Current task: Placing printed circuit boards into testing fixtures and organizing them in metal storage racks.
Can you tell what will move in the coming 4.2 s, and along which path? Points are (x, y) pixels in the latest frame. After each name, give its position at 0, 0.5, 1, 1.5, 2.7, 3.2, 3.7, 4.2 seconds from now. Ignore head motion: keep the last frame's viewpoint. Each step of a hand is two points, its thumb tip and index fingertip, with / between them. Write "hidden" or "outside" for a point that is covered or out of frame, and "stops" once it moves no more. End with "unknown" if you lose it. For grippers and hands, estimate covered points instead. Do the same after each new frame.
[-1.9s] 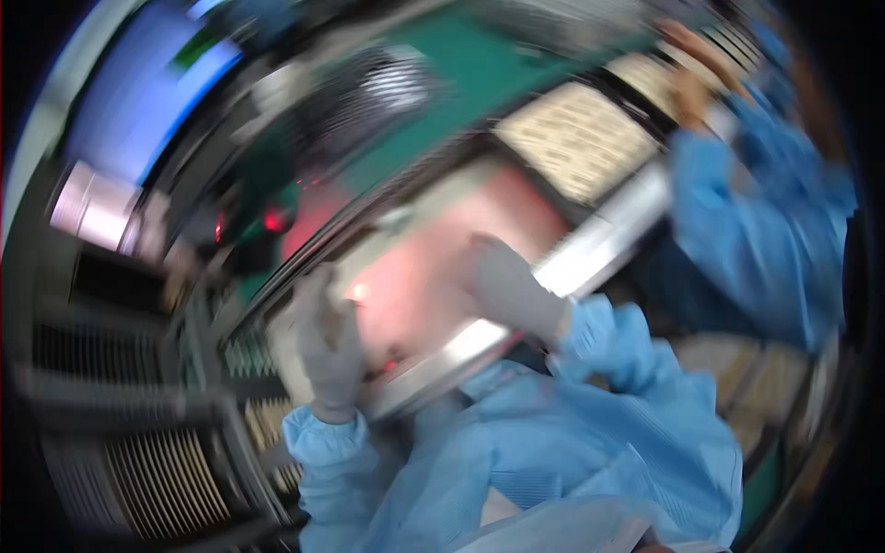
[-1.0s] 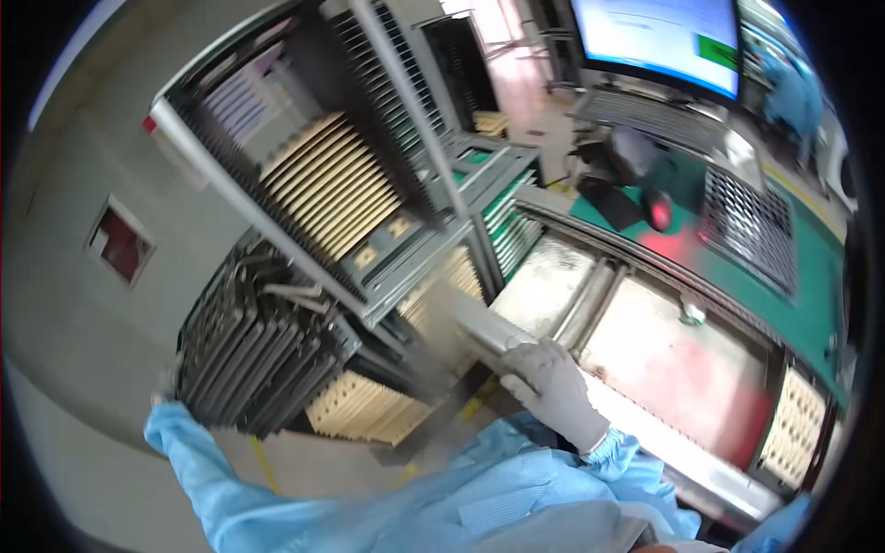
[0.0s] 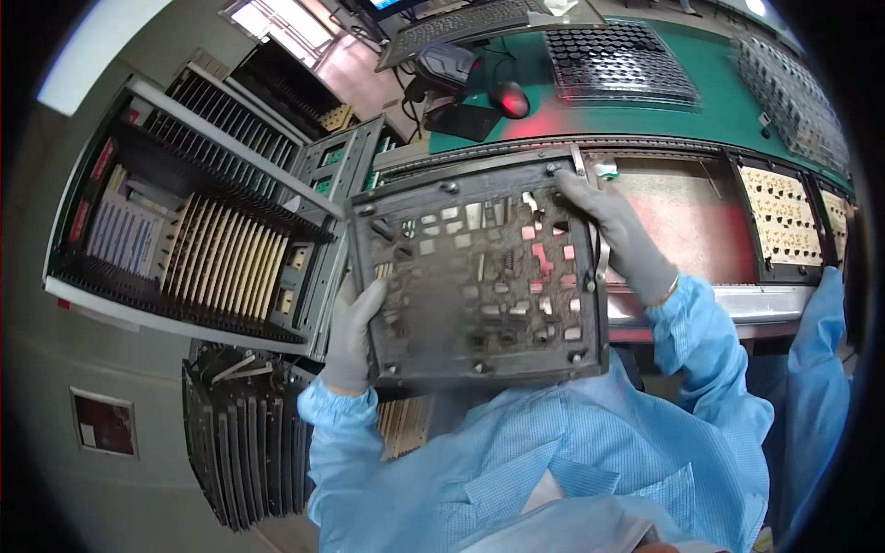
dark perforated fixture tray: (477, 274) (519, 226) (535, 214) (544, 223) (552, 177) (499, 210) stops
cream printed circuit board: (177, 243) (177, 243) (177, 243) (178, 253) (287, 170) (532, 156) (547, 129) (540, 171)
left hand: (374, 288)/(380, 270) (448, 222)/(455, 216) (465, 215)/(470, 209) (197, 228)/(194, 230) (252, 238)/(254, 237) (512, 206)/(506, 189) (482, 190)/(438, 150) (481, 188)/(447, 156)
right hand: (563, 180)/(543, 173) (604, 151)/(589, 162) (608, 147)/(588, 158) (643, 168)/(640, 146) (537, 218)/(528, 197) (569, 183)/(549, 170) (598, 163)/(574, 153) (613, 115)/(567, 120)

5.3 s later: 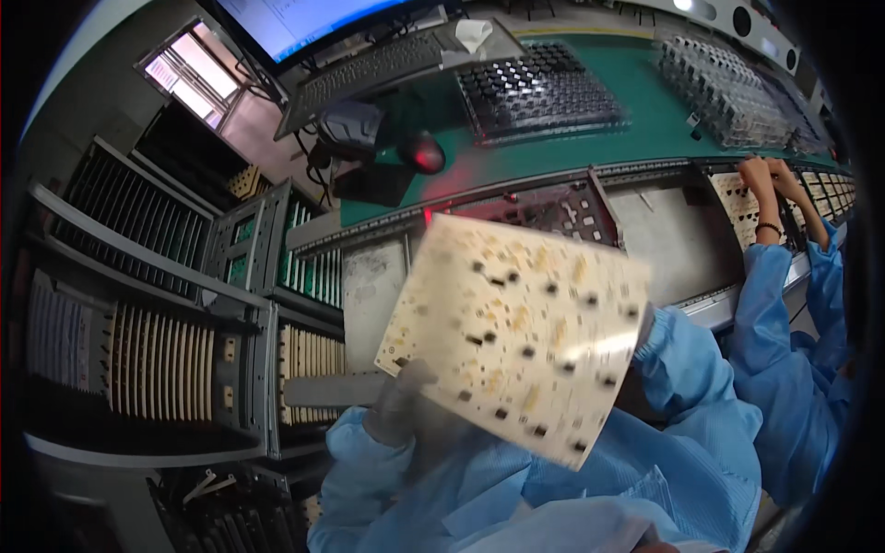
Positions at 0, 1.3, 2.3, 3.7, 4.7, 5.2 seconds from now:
cream printed circuit board: (514, 332) (518, 262) stops
left hand: (410, 367)/(443, 331) (470, 313)/(457, 267) (453, 285)/(444, 249) (448, 228)/(435, 229) (451, 227)/(445, 222) (457, 232)/(448, 220)
right hand: (565, 290)/(523, 296) (598, 249)/(613, 226) (597, 305)/(595, 246) (490, 127)/(493, 114) (586, 208)/(570, 197) (579, 207)/(564, 198)

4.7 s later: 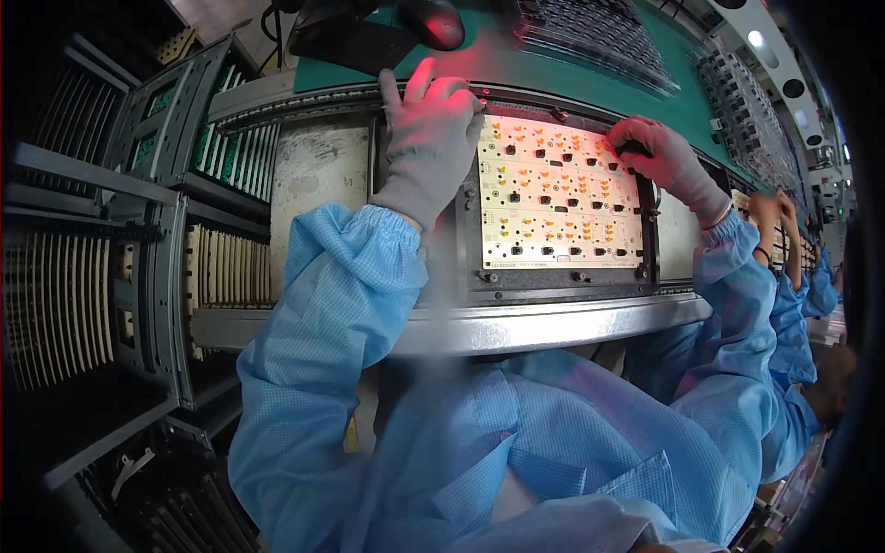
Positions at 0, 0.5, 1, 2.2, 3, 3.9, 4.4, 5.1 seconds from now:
small round black component: hidden hidden hidden hidden (545, 148) (641, 182) (636, 179) (654, 183)
left hand: (474, 116)/(469, 107) (482, 124)/(473, 106) (484, 133)/(475, 106) (511, 108)/(499, 86) (527, 143)/(516, 110) (502, 176)/(502, 110) (499, 178)/(498, 111) (493, 170)/(494, 107)
right hand: (631, 160)/(618, 141) (626, 157)/(614, 139) (630, 159)/(607, 132) (543, 27)/(548, 19) (540, 158)/(526, 122) (644, 195)/(633, 176) (643, 195)/(631, 177) (658, 191)/(650, 170)

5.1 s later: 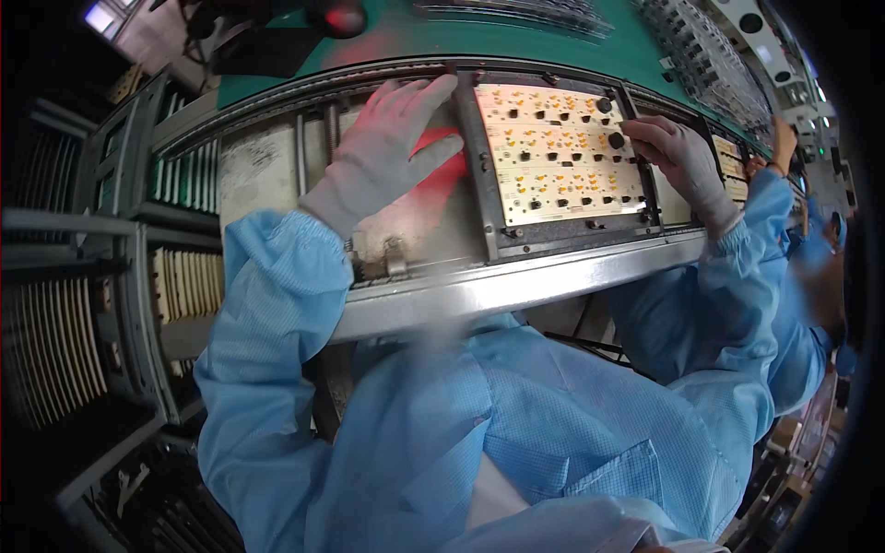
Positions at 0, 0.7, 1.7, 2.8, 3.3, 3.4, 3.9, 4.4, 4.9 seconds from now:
dark perforated fixture tray: hidden (147, 534) (172, 550) (340, 180) (342, 180) (342, 180) (342, 180) (369, 163) (371, 199)
left hand: (461, 147)/(455, 80) outside unknown
right hand: (642, 152)/(631, 131) (316, 383)/(286, 383) (241, 484)/(190, 452) (428, 146)/(441, 106) (515, 147)/(505, 111) (526, 129)/(511, 108) (503, 145)/(517, 116) (491, 189)/(474, 133) (322, 220)/(313, 181)

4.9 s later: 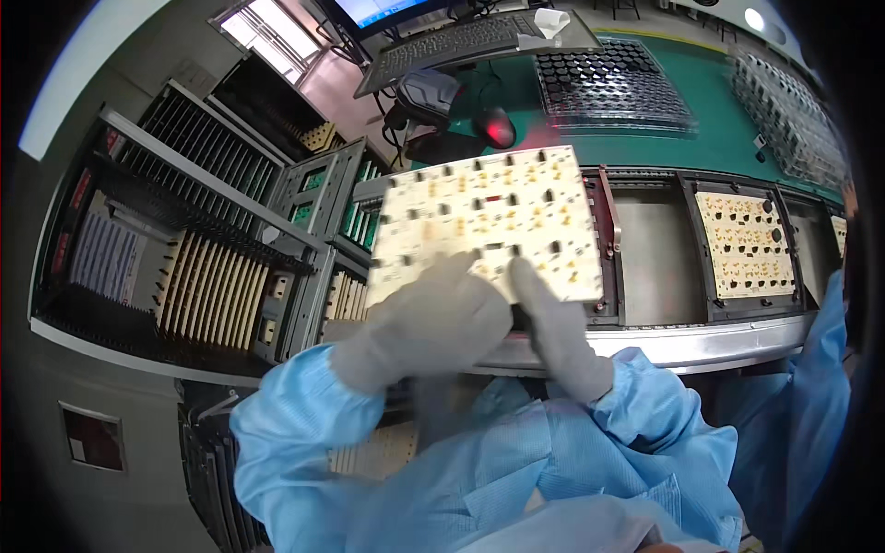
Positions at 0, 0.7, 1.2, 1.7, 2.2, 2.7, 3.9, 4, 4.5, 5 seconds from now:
cream printed circuit board: (484, 232) (541, 179) (522, 201) (517, 327) (537, 251) (551, 243) (573, 248) stops
left hand: (471, 311)/(470, 316) (463, 245)/(457, 213) (457, 241)/(448, 202) (454, 340)/(469, 316) (533, 306)/(542, 296) (511, 315)/(523, 292) (498, 309)/(499, 296) (500, 307)/(499, 297) (504, 291)/(509, 287) (528, 229)/(524, 223)
right hand: (512, 274)/(507, 248) (638, 148)/(584, 142) (582, 111)/(547, 139) (545, 252)/(518, 232) (590, 326)/(592, 267) (599, 290)/(594, 261) (635, 312)/(652, 298) (634, 318)/(650, 301) (641, 288)/(645, 273) (558, 114)/(560, 104)

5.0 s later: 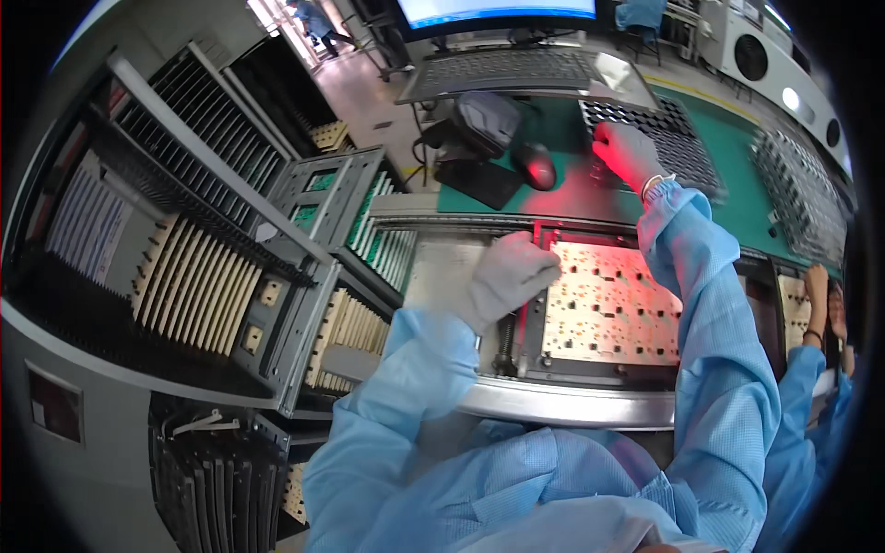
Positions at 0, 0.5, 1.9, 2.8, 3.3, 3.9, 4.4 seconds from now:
dark perforated fixture tray: hidden hidden hidden (186, 461) (164, 485) (350, 391) (432, 309)
left hand: (557, 277)/(552, 270) (542, 279)/(539, 269) (534, 270)/(534, 256) (164, 482)/(146, 491) (157, 537)/(155, 520) (272, 424)/(275, 414) (364, 298)/(375, 294)
right hand: (597, 145)/(599, 134) (606, 142)/(609, 139) (680, 264)/(653, 219) (339, 457)/(319, 434) (311, 462)/(293, 423) (419, 312)/(428, 266) (487, 342)/(534, 280)

